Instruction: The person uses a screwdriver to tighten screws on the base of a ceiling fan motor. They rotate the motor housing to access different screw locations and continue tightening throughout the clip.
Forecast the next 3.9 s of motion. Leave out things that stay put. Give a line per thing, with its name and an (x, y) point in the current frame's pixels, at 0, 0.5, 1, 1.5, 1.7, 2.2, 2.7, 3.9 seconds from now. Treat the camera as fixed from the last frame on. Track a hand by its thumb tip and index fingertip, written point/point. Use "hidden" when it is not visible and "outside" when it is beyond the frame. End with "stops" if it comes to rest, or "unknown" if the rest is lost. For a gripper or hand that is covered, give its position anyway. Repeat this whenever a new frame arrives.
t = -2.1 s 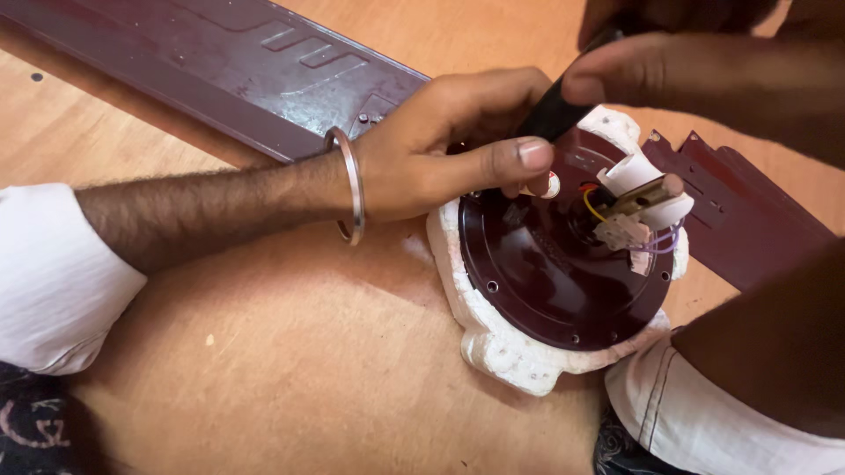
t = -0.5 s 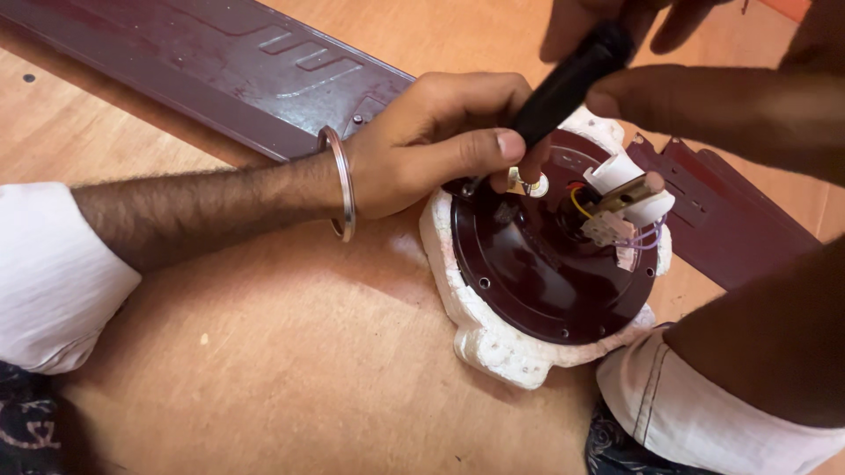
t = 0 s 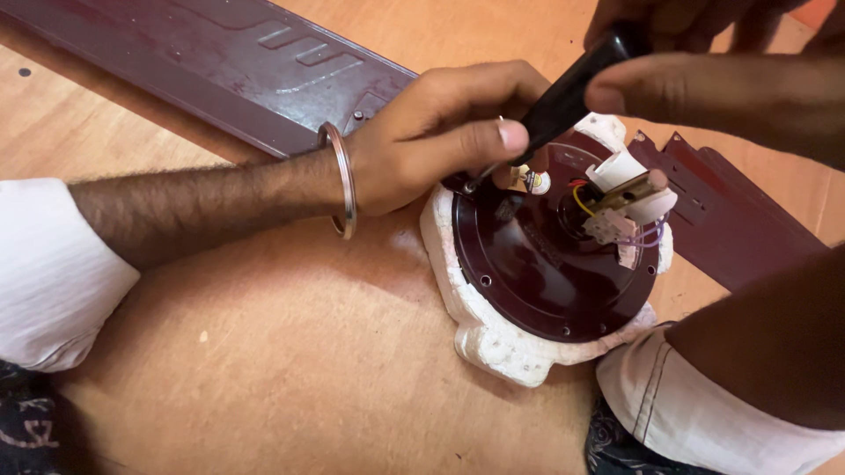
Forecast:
black-handled screwdriver: (557, 108) (554, 118) (562, 90) (546, 110) (557, 95) (543, 119) (549, 106) (555, 91)
left hand: (521, 146)/(557, 130) (535, 170)/(525, 136) (529, 145)/(547, 138) (542, 177)/(531, 128) (521, 148)/(556, 122) (532, 181)/(524, 132) (527, 162)/(528, 143) (519, 141)/(529, 145)
right hand: (592, 107)/(610, 72) (552, 77)/(578, 33) (577, 97)/(586, 74) (575, 99)/(580, 82) (554, 88)/(541, 75) (580, 103)/(579, 70) (557, 53)/(583, 56) (589, 87)/(579, 64)

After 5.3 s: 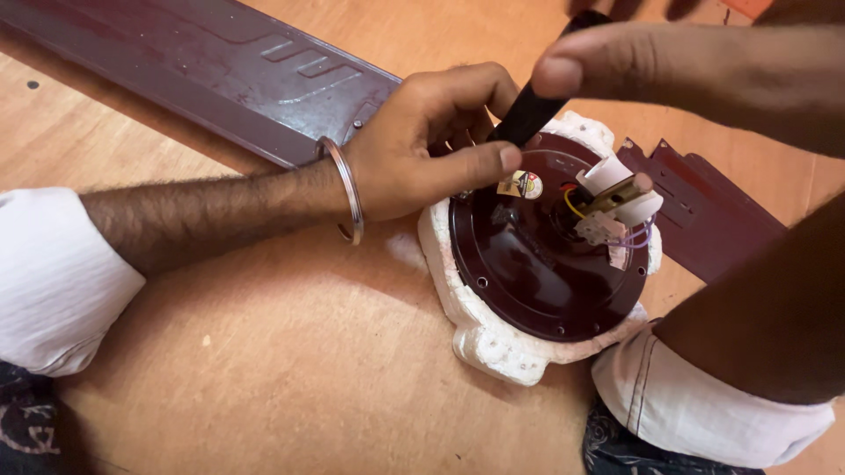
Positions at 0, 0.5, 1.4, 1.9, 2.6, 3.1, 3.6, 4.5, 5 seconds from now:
black-handled screwdriver: (531, 111) (541, 86) (538, 103) (534, 100) (538, 103) (542, 87) (545, 82) (451, 28) (453, 53)
left hand: (515, 164)/(516, 139) (505, 144)/(532, 131) (527, 174)/(512, 130) (518, 148)/(526, 130) (527, 177)/(522, 135) (521, 162)/(524, 141) (532, 170)/(527, 150) (475, 31)/(487, 51) (485, 49)/(479, 93)
right hand: (527, 76)/(569, 20) (601, 64)/(577, 65) (564, 64)/(572, 61) (532, 81)/(539, 85) (553, 68)/(563, 53) (573, 89)/(554, 104) (581, 65)/(566, 39) (462, 189)/(499, 165) (529, 214)/(519, 180)

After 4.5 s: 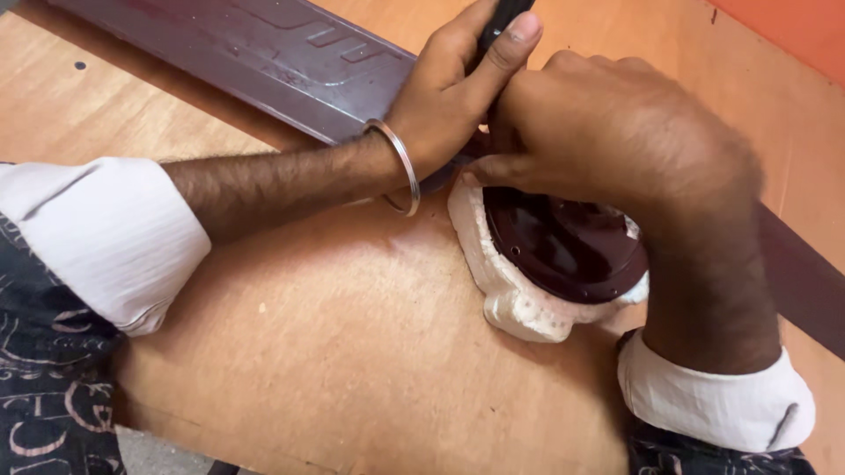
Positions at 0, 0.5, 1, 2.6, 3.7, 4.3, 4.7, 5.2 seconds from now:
black-handled screwdriver: (502, 21) (497, 45) (492, 51) (565, 70) (567, 85) (571, 65) (572, 54) (580, 51)
left hand: (531, 23)/(529, 43) (532, 41)/(517, 84) (532, 49)/(503, 104) (558, 107)/(566, 53) (562, 117)/(578, 71) (555, 102)/(580, 67) (555, 105)/(573, 87) (549, 102)/(570, 68)
right hand: (501, 175)/(534, 153) (567, 197)/(555, 166) (716, 356)/(699, 334) unknown

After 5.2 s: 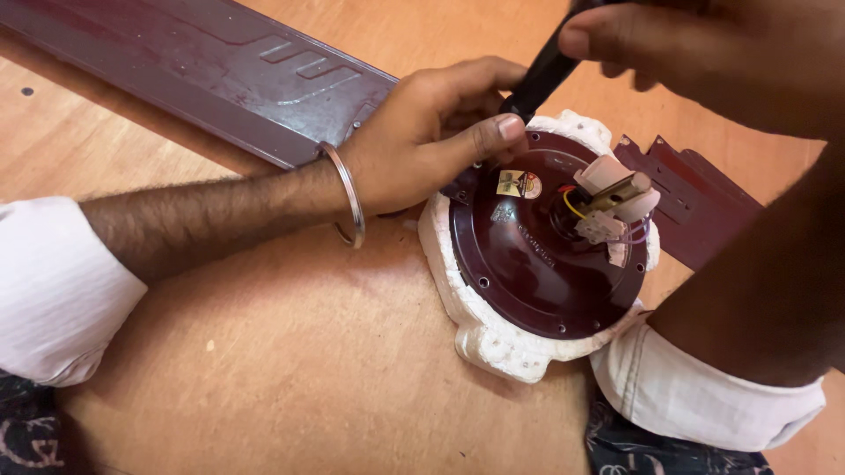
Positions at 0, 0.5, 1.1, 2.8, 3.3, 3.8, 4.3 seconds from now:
left hand: (512, 128)/(537, 90) (508, 121)/(529, 96) (521, 131)/(544, 104) (515, 136)/(540, 107) (511, 125)/(531, 104) (516, 137)/(533, 111) (520, 145)/(533, 117)

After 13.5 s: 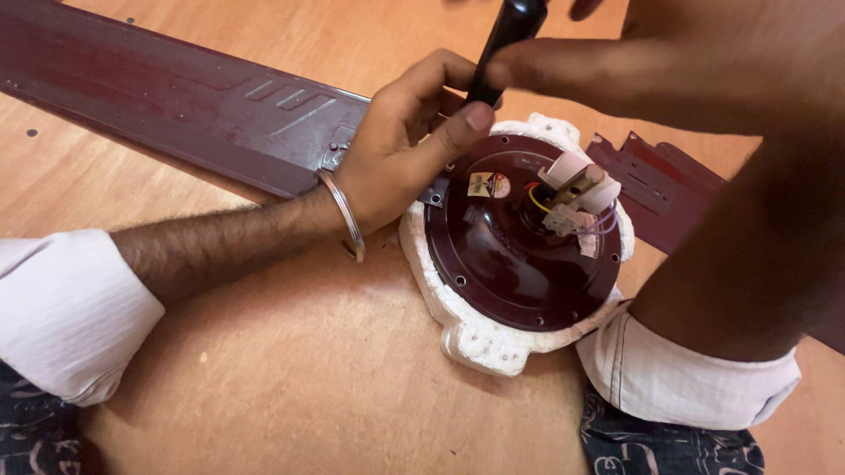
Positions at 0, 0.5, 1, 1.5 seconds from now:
black-handled screwdriver: (499, 55) (498, 58) (433, 36) (417, 25)
maroon fan blade with bracket: (188, 100) (187, 99) (189, 100) (169, 101)
left hand: (492, 111)/(495, 88) (486, 112)/(498, 98) (412, 35)/(443, 75) (408, 3)/(434, 47)

